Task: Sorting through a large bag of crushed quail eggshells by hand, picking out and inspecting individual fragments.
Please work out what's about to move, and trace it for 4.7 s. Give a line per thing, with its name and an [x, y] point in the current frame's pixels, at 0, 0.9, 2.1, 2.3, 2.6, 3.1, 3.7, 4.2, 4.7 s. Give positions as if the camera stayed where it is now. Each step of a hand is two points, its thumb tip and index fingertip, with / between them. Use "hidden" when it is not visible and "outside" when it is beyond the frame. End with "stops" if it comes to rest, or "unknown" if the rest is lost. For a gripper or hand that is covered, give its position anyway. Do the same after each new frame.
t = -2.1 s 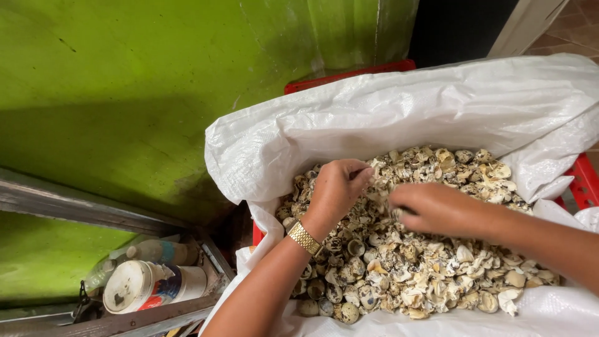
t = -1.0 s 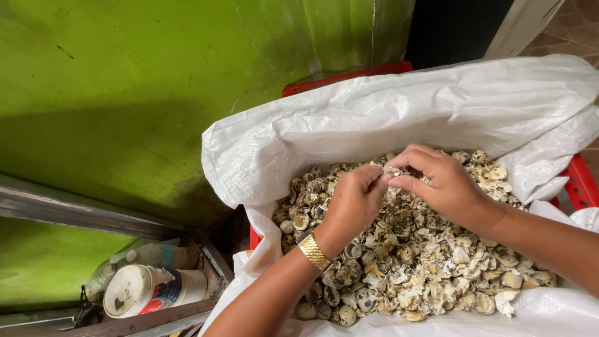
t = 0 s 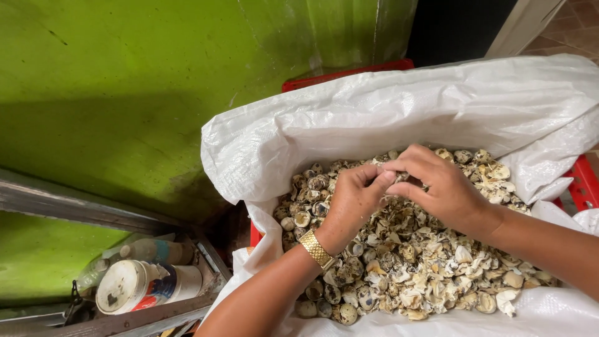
clump of quail eggshell fragments: [401, 178] [391, 171] [394, 183] [388, 172] [393, 179] [385, 173] [385, 173] hidden hidden
left hand: [391, 174]/[394, 183] [376, 163]/[376, 184] [389, 181]/[391, 187] [382, 172]/[380, 194] [388, 180]/[392, 175] [386, 170]/[384, 195] [390, 172]/[379, 194] [378, 188]/[387, 176] [384, 226]/[389, 206]
right hand: [388, 184]/[383, 172] [407, 166]/[400, 173] [404, 175]/[410, 189] [407, 171]/[424, 193] [408, 175]/[397, 177] [407, 173]/[425, 194] [408, 179]/[412, 182] [406, 215]/[396, 203] [410, 199]/[391, 187]

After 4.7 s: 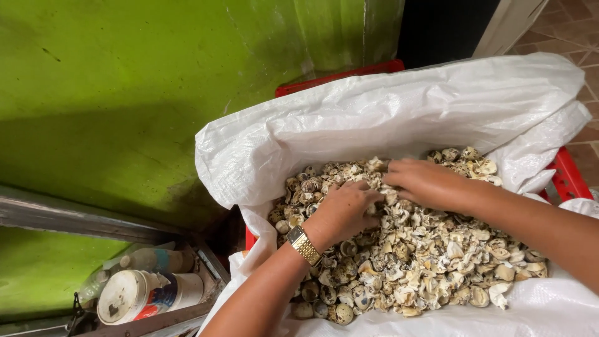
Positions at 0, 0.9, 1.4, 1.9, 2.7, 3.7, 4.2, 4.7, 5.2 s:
clump of quail eggshell fragments: hidden [389, 197] [382, 182] [386, 173] [380, 175] [383, 166] [388, 177] [380, 167] [383, 170]
left hand: [377, 224]/[381, 203] [370, 208]/[373, 199] [399, 195]/[387, 163] [381, 166]/[382, 169] [372, 169]/[381, 176] [376, 161]/[378, 166] [382, 166]/[393, 184] [383, 171]/[384, 178] [376, 162]/[389, 170]
right hand: [402, 196]/[383, 186] [404, 203]/[393, 201] [393, 173]/[391, 176] [393, 178]/[384, 164] [386, 177]/[367, 157] [383, 170]/[375, 158] [382, 180]/[376, 174] [387, 169]/[371, 155] [388, 164]/[379, 166]

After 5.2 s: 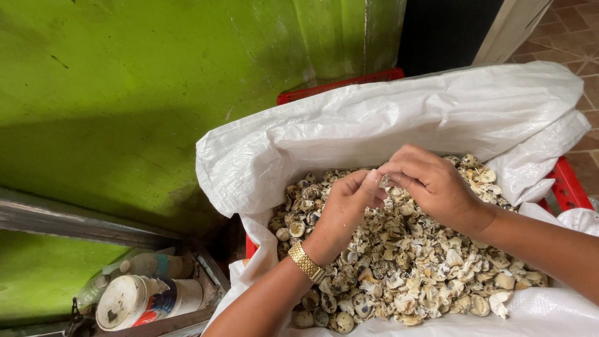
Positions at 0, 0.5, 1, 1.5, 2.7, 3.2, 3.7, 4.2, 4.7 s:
clump of quail eggshell fragments: [383, 179] [388, 187] [381, 183] [389, 186] [368, 180] [368, 182] hidden hidden hidden
clump of quail eggshell fragments: hidden hidden hidden hidden hidden [415, 193] [398, 197] [388, 189] hidden
left hand: [376, 171]/[389, 178] [387, 179]/[394, 190] [377, 175]/[388, 180] [388, 181]/[392, 191] [363, 175]/[373, 173] [364, 181]/[377, 177] [366, 170]/[372, 194] [407, 194]/[383, 179] [365, 165]/[366, 182]
right hand: [389, 173]/[380, 175] [390, 173]/[387, 184] [379, 185]/[376, 179] [390, 172]/[399, 188] [422, 203]/[428, 192] [431, 228]/[429, 219] [400, 190]/[390, 196] [388, 171]/[388, 175] [397, 181]/[383, 176]

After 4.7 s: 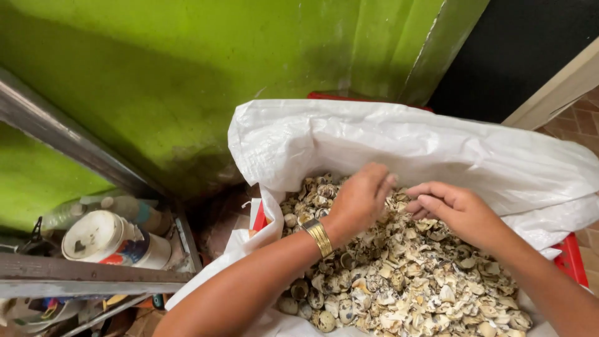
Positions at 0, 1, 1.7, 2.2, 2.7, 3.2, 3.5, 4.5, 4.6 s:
clump of quail eggshell fragments: hidden [415, 203] [411, 202] [417, 199] [414, 198] [415, 198] [412, 198] [402, 197] [400, 202]
left hand: [394, 177]/[390, 194] [389, 185]/[395, 203] [421, 222]/[425, 182] [407, 198]/[415, 191] [415, 182]/[408, 208] [410, 199]/[407, 202] [429, 213]/[413, 206] [399, 195]/[412, 194] [395, 196]/[405, 189]
right hand: [420, 201]/[406, 193] [439, 205]/[416, 215] [417, 199]/[404, 201] [423, 199]/[409, 213] [418, 195]/[418, 204] [420, 194]/[407, 201] [414, 195]/[415, 214] [410, 207]/[399, 195] [402, 213]/[393, 195]

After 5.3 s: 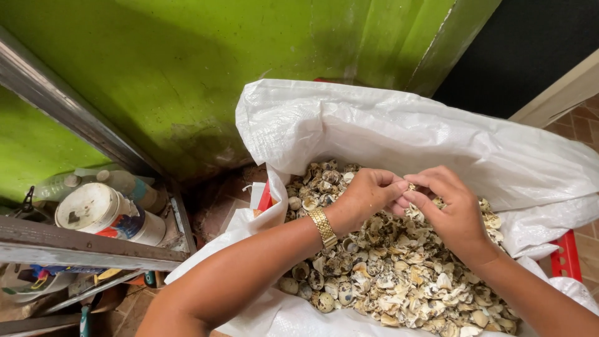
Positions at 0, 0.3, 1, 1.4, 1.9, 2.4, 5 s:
left hand: [406, 183]/[409, 190] [409, 187]/[416, 196] [407, 183]/[399, 198] [410, 195]/[420, 192] [403, 175]/[385, 193] [408, 183]/[384, 206] unknown
right hand: [407, 192]/[406, 178] [412, 189]/[412, 189] [420, 190]/[417, 195] [427, 189]/[419, 181] [429, 189]/[449, 214] [421, 196]/[453, 214] outside

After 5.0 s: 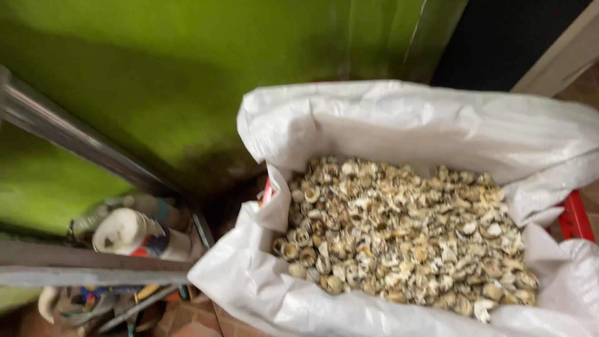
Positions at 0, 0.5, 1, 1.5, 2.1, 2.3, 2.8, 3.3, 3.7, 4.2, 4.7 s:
handful of quail eggshells: hidden hidden hidden [372, 176] [376, 168] [372, 169] [364, 170] [357, 174] [359, 180] [364, 183] [359, 179]
right hand: [521, 170]/[501, 151] [340, 218]/[343, 225] [369, 229]/[367, 202] [379, 180]/[366, 174] [375, 180]/[365, 164] [370, 178]/[363, 176] [367, 179]/[359, 164] [361, 193]/[358, 181] [364, 222]/[366, 196] [390, 196]/[366, 177] [358, 195]/[352, 173]

